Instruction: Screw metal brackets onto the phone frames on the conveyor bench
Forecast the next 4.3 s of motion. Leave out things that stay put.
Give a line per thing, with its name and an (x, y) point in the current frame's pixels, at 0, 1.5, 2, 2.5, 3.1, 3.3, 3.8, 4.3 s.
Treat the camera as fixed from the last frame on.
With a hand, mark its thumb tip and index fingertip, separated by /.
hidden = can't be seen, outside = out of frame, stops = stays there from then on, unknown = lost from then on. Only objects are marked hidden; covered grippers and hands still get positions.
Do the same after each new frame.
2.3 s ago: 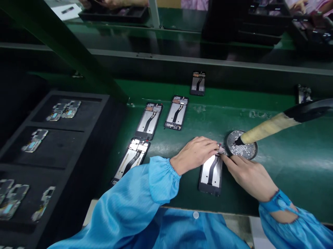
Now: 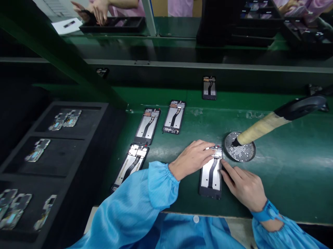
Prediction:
tape-wrapped electric screwdriver: (276, 119) (270, 133) (268, 131) (277, 134) (264, 132) (262, 132) (277, 132) (274, 132)
phone frame with black ribbon cable: (209, 88) (218, 87) (204, 119) (184, 120) stops
left hand: (213, 157)/(215, 153) (226, 100)/(226, 96) (205, 137)/(209, 127) (191, 136)/(193, 125) (210, 157)/(212, 152) (210, 157)/(213, 152) (206, 156)/(208, 151) (203, 155)/(205, 153)
right hand: (223, 170)/(223, 161) (262, 138)/(251, 130) (263, 137)/(251, 129) (278, 139)/(260, 128) (264, 139)/(248, 126) (258, 139)/(244, 128) (281, 141)/(258, 128) (271, 136)/(255, 128)

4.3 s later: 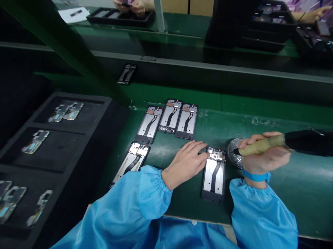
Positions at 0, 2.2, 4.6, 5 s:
phone frame with circuit board: (214, 175) (220, 173) (230, 178) (227, 181)
tape-wrapped electric screwdriver: (285, 142) (273, 161) (306, 224) (323, 227)
left hand: (205, 159)/(207, 157) (216, 171)/(220, 157) (229, 181)/(235, 167) (227, 174)/(230, 170)
right hand: (282, 146)/(263, 136) (266, 174)/(244, 160) outside/(269, 191) outside/(279, 190)

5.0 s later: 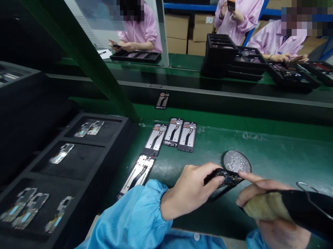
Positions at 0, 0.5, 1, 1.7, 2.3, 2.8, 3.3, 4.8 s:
phone frame with circuit board: (223, 183) (219, 188) (206, 184) (200, 180) (199, 181) (200, 180) (200, 179) (207, 177)
tape-wrapped electric screwdriver: (285, 206) (292, 208) (264, 180) (240, 156) (241, 156) (242, 154) (244, 157) (271, 153)
left hand: (222, 177)/(224, 175) (218, 173)/(218, 171) (210, 170)/(209, 160) (207, 171)/(210, 163) (209, 171)/(210, 164) (210, 171)/(209, 169) (211, 174)/(211, 162) (207, 168)/(210, 161)
right hand: (282, 224)/(259, 186) (289, 208)/(267, 185) unknown

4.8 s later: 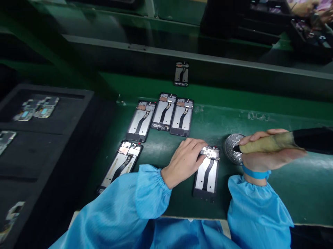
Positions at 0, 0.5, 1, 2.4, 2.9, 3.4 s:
phone frame with circuit board: (207, 174) (197, 174) (197, 175) (241, 93) stops
tape-wrapped electric screwdriver: (291, 140) (253, 154) (243, 158) hidden hidden hidden
phone frame with black ribbon cable: (182, 74) (182, 74) (182, 74) (201, 71) (201, 113) (201, 166)
left hand: (204, 153)/(208, 147) (200, 151)/(207, 147) (200, 151)/(207, 146) (207, 88)/(207, 79) unknown
right hand: (328, 161)/(271, 132) (268, 178)/(234, 143) (254, 180)/(223, 147) unknown

